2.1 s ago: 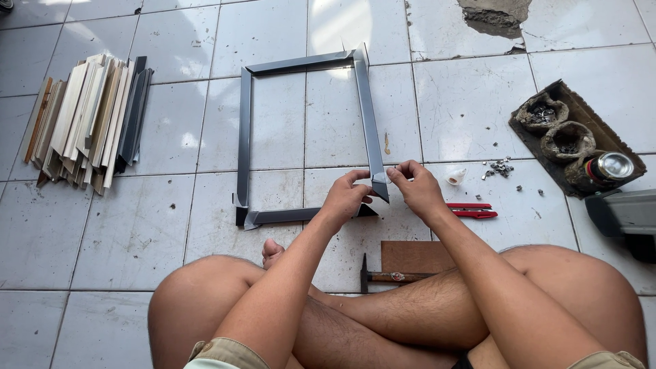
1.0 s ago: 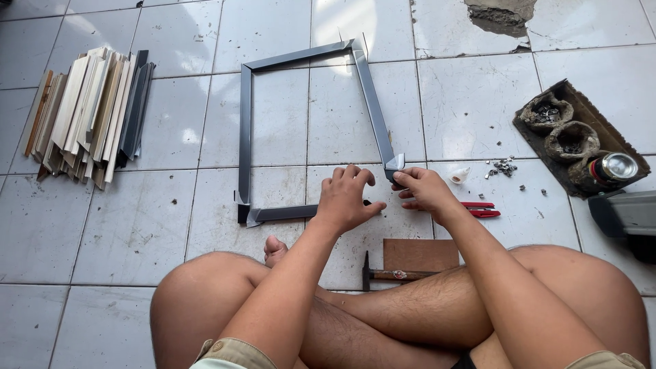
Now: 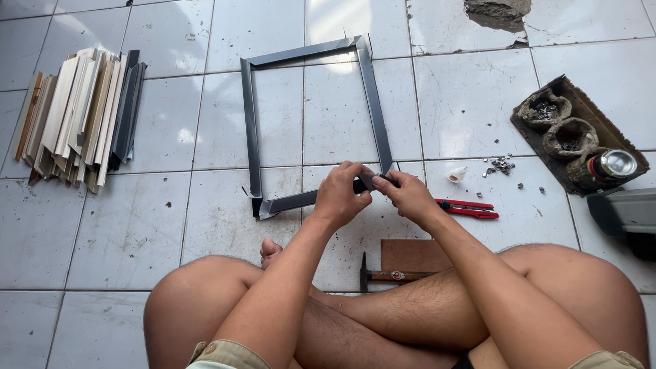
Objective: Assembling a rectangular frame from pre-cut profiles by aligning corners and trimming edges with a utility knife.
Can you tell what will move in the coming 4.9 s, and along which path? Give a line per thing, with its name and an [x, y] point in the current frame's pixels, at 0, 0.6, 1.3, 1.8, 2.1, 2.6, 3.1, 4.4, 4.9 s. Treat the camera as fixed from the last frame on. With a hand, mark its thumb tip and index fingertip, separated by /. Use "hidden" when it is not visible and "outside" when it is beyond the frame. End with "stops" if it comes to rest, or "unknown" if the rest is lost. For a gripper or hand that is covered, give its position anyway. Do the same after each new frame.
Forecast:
dark gray rectangular frame: [314, 127] [310, 132] [308, 134] [307, 134] [307, 133] [306, 133] [306, 134] stops
left hand: [365, 195]/[369, 176] [349, 211]/[356, 194] [357, 213]/[358, 198] [361, 218]/[360, 203] [363, 218]/[360, 204] [363, 218]/[362, 202] [364, 219]/[361, 204] [368, 219]/[364, 204] [370, 217]/[378, 181]
right hand: [376, 177]/[384, 196] [390, 199]/[405, 195] [384, 191]/[388, 192] [383, 200]/[387, 206] [381, 201]/[385, 211] [379, 201]/[386, 211] [381, 213]/[385, 213] [382, 199]/[390, 213] [382, 201]/[388, 207]

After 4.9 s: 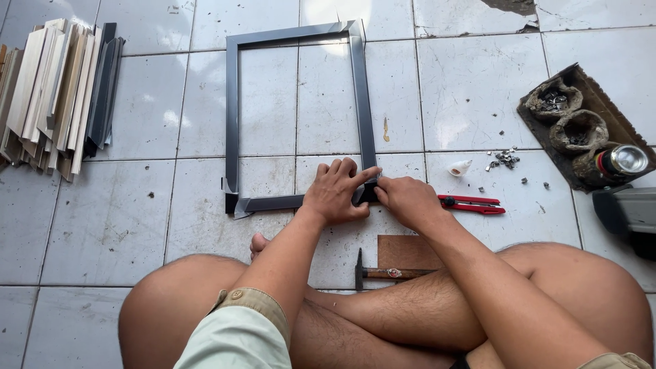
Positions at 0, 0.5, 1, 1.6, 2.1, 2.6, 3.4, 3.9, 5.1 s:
dark gray rectangular frame: [297, 119] [295, 118] [279, 125] [278, 124] [275, 130] stops
red utility knife: [470, 205] [470, 205] [470, 205] [470, 205] [437, 205] [389, 204] [386, 206] [384, 205] [376, 209]
left hand: [365, 205]/[374, 166] [365, 204]/[380, 165] [362, 192]/[372, 157] [363, 190]/[370, 158] [366, 184]/[369, 156] stops
right hand: [378, 187]/[384, 194] [370, 189]/[387, 208] [399, 194]/[395, 197] [397, 192]/[393, 185] [433, 210]/[436, 202] [389, 199]/[395, 197] [385, 199]/[389, 202] [386, 197]/[390, 202] [377, 202]/[381, 207]

